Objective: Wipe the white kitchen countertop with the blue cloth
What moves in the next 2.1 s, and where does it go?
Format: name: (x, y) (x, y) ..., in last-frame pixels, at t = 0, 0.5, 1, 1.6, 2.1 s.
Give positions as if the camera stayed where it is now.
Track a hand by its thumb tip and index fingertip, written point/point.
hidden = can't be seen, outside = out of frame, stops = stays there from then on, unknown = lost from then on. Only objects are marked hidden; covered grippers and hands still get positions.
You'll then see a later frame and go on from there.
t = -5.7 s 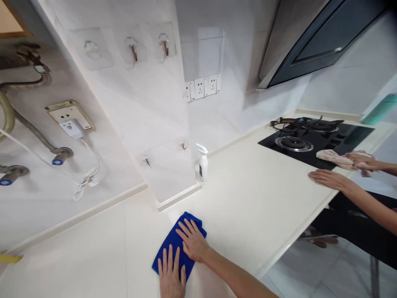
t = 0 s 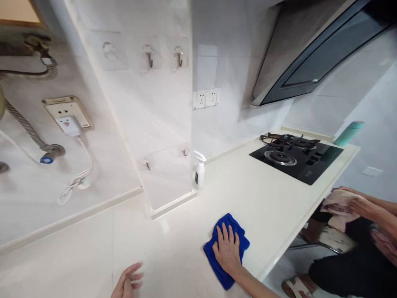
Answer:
blue cloth: (226, 249) (180, 229) (158, 275) (165, 287) (163, 282)
right hand: (216, 242)/(216, 225) (170, 229)/(175, 214) (149, 281)/(147, 258) (183, 255)/(186, 238) (186, 258)/(185, 255)

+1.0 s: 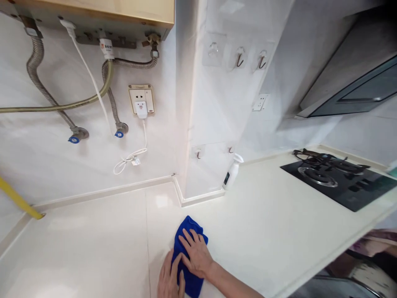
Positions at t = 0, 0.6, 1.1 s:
blue cloth: (190, 253) (195, 265) (198, 259)
left hand: (179, 270)/(179, 253) (177, 265)/(175, 258) (177, 248)/(175, 245)
right hand: (182, 256)/(179, 237) (212, 243)/(214, 229) (218, 246)/(217, 242)

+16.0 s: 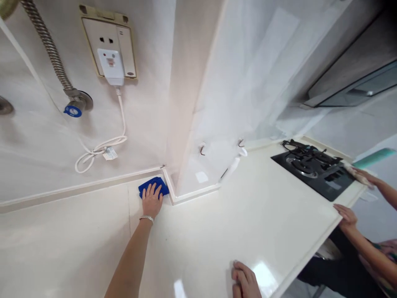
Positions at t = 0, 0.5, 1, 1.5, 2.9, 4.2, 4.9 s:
blue cloth: (153, 188) (192, 247) (243, 276) (276, 265) outside (183, 217) (204, 227)
left hand: (160, 193)/(160, 185) (194, 267)/(200, 249) outside/(260, 284) (290, 294)/(291, 275) outside (189, 228)/(186, 215) (212, 237)/(213, 224)
right hand: (239, 283)/(233, 280) (242, 287)/(236, 282) outside/(267, 287) outside/(300, 293) (270, 263)/(267, 257) (275, 262)/(271, 259) (272, 260)/(269, 257)

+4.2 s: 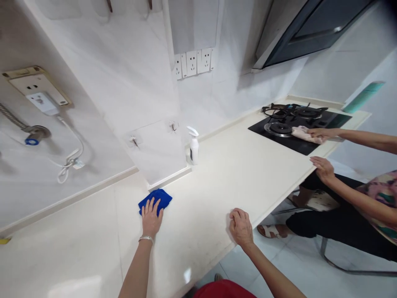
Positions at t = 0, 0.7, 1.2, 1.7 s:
blue cloth: (155, 202) (172, 206) (187, 177) (188, 183)
left hand: (160, 209)/(159, 200) (179, 212)/(180, 202) (194, 181)/(195, 176) (194, 189)/(195, 181)

